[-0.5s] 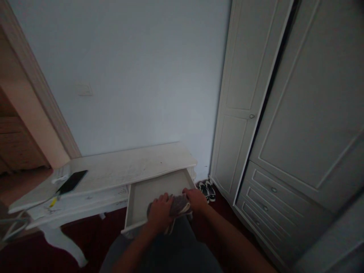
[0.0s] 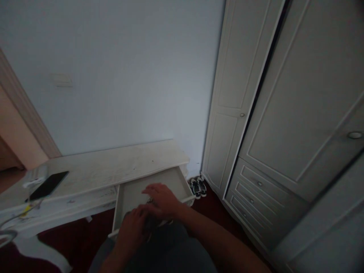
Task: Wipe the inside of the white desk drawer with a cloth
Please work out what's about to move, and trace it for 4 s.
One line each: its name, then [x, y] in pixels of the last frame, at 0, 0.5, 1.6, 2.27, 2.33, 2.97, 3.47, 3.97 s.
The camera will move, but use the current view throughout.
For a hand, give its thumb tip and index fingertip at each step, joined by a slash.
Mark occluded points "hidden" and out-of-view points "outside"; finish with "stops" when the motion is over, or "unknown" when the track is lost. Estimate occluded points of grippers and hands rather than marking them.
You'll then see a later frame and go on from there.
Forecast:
brown patterned cloth: [151, 219] [166, 210] [136, 222] [148, 217] [140, 220] [152, 215] [175, 205] [151, 215]
left hand: [144, 228]/[151, 209] [134, 229]/[137, 221] [138, 228]/[139, 224] stops
right hand: [147, 206]/[144, 194] [173, 216]/[164, 202] [141, 234]/[141, 212] [150, 229]/[149, 209] [144, 230]/[142, 211] [152, 226]/[151, 209] [176, 215]/[173, 199] [151, 227]/[151, 208]

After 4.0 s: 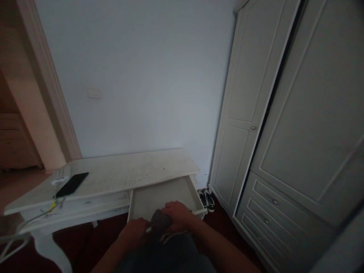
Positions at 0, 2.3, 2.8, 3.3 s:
brown patterned cloth: [162, 223] hidden [200, 221] [186, 216]

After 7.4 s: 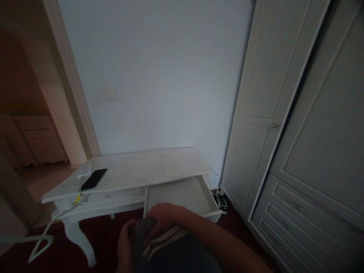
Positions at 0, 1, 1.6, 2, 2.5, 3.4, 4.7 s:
brown patterned cloth: [149, 237] [182, 222] [169, 225] [198, 219] [169, 225] [174, 225] [196, 220]
right hand: [146, 245]/[149, 228] [178, 237]/[179, 212] [159, 247]/[163, 219] [195, 234]/[196, 212] [158, 248]/[164, 220] [165, 244]/[172, 218] [190, 234]/[194, 214]

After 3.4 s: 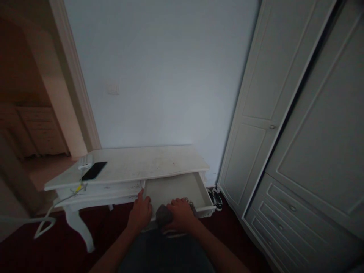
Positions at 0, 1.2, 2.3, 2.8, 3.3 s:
brown patterned cloth: [169, 217] [191, 213] [169, 216] [180, 215] [180, 214]
right hand: [160, 233]/[167, 211] [184, 226]/[189, 207] [157, 234]/[163, 211] [173, 231]/[178, 208] [166, 233]/[172, 210]

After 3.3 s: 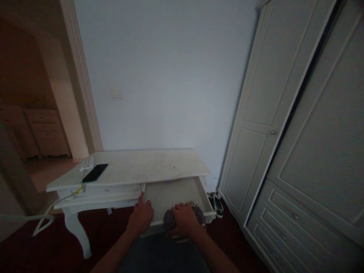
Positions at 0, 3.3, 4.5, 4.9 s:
brown patterned cloth: [179, 219] [193, 215] [170, 225] [170, 221]
left hand: [150, 206]/[149, 206] [150, 208]/[150, 207] [150, 207]/[150, 207] [152, 203]/[152, 193]
right hand: [165, 239]/[172, 215] [169, 235]/[173, 213] [171, 245]/[170, 214] [164, 240]/[169, 214]

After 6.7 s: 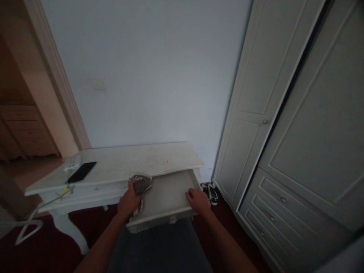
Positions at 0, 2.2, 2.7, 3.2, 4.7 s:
brown patterned cloth: [140, 187] [122, 217] [127, 222] [132, 226] [165, 217]
left hand: [139, 193]/[135, 183] [129, 213]/[126, 222] unknown

